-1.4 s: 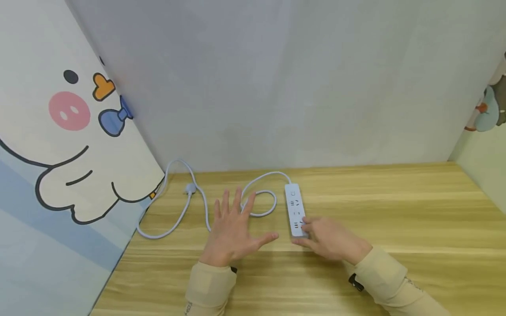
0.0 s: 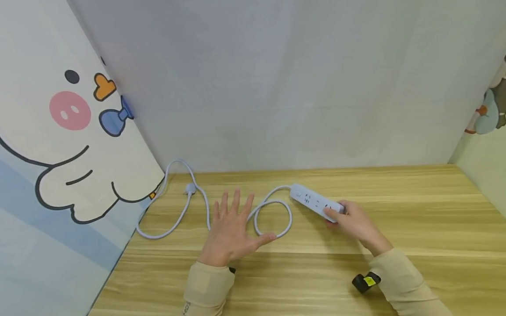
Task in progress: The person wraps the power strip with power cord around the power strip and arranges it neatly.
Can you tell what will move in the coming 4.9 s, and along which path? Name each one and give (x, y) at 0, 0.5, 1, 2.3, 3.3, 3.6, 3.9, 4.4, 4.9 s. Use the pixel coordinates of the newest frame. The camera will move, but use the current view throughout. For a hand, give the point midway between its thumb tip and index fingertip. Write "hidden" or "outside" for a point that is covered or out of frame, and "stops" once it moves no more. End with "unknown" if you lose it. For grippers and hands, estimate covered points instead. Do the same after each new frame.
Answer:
white power strip with cord: (317, 203) (328, 172) (345, 159) (343, 164) (359, 161) (375, 155) (381, 155) (401, 147) (369, 156)
left hand: (260, 210) (258, 202) (252, 188) (251, 189) (262, 211) (255, 209) (245, 211) (232, 213) (247, 195)
right hand: (317, 207) (336, 181) (357, 175) (347, 180) (370, 165) (386, 161) (394, 161) (412, 156) (381, 162)

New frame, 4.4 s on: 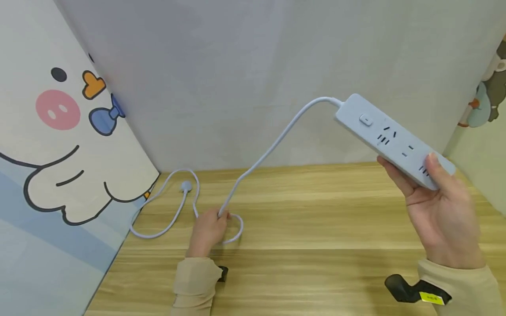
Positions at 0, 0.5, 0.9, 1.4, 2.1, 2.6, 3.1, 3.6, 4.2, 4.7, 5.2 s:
white power strip with cord: (395, 142) (362, 152) (355, 154) (361, 152) (356, 155) (330, 172) (328, 180) (316, 250) (316, 209) (332, 176) (333, 170)
left hand: (228, 211) (242, 193) (232, 191) (227, 188) (282, 241) (289, 244) (280, 216) (273, 212) (262, 199) (284, 210) (299, 224)
right hand: (405, 151) (374, 158) (362, 163) (367, 159) (368, 158) (344, 170) (344, 173) (326, 221) (319, 198) (340, 173) (345, 168)

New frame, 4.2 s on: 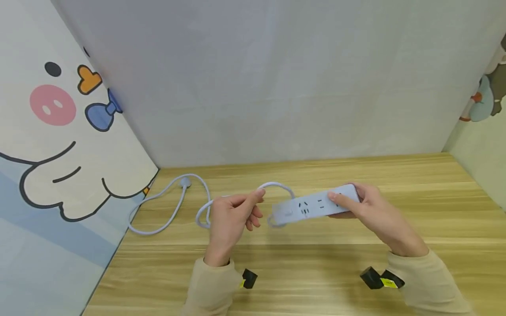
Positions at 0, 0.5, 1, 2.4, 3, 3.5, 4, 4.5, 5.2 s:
white power strip with cord: (315, 205) (331, 172) (332, 166) (339, 168) (329, 207) (319, 229) (311, 215) (326, 180) (347, 162)
left hand: (260, 195) (283, 207) (298, 220) (288, 220) (275, 223) (269, 205) (261, 194) (267, 207) (305, 242)
right hand: (319, 194) (340, 169) (345, 164) (356, 163) (339, 181) (326, 203) (314, 200) (331, 180) (360, 161)

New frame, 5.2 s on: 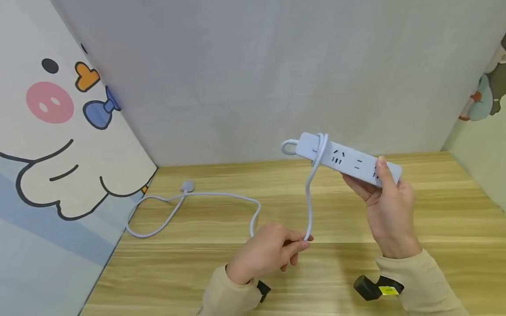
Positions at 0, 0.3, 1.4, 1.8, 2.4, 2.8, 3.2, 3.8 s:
white power strip with cord: (348, 161) (340, 166) (337, 184) (332, 199) (321, 227) (307, 238) (308, 209) (337, 169)
left hand: (305, 241) (292, 226) (269, 215) (266, 215) (257, 195) (257, 194) (258, 197) (310, 226)
right hand: (361, 159) (357, 162) (351, 168) unknown

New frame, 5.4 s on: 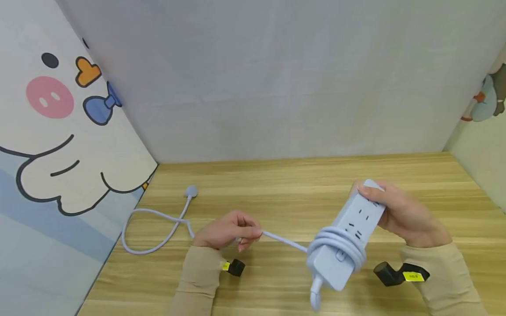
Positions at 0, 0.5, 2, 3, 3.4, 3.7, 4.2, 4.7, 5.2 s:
white power strip with cord: (349, 233) (325, 241) (342, 168) (343, 179) (345, 238) (329, 253) (322, 205) (339, 176) (338, 174)
left hand: (257, 231) (257, 198) (311, 227) (265, 223) (251, 213) (253, 201) (259, 204) (314, 237) (319, 240)
right hand: (346, 195) (322, 211) (358, 161) (356, 167) (343, 196) (323, 217) (325, 187) (354, 166) (356, 166)

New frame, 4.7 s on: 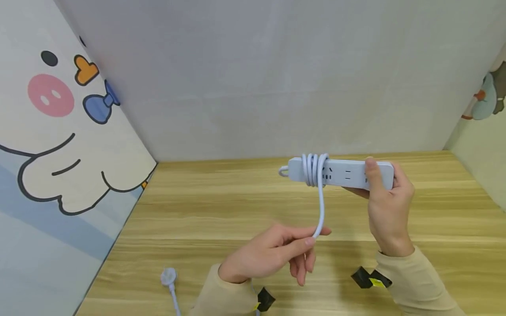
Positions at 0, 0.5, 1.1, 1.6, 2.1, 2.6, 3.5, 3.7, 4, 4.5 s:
white power strip with cord: (341, 173) (339, 170) (341, 178) (348, 219) (331, 244) (319, 197) (362, 163) (356, 165) (348, 169) (370, 170)
left hand: (317, 232) (321, 235) (287, 231) (265, 230) (267, 198) (277, 198) (326, 240) (329, 246) (316, 247) (280, 235)
right hand: (355, 162) (356, 162) (356, 161) (344, 178) (323, 206) (321, 182) (381, 156) (374, 158) (366, 161) (381, 156)

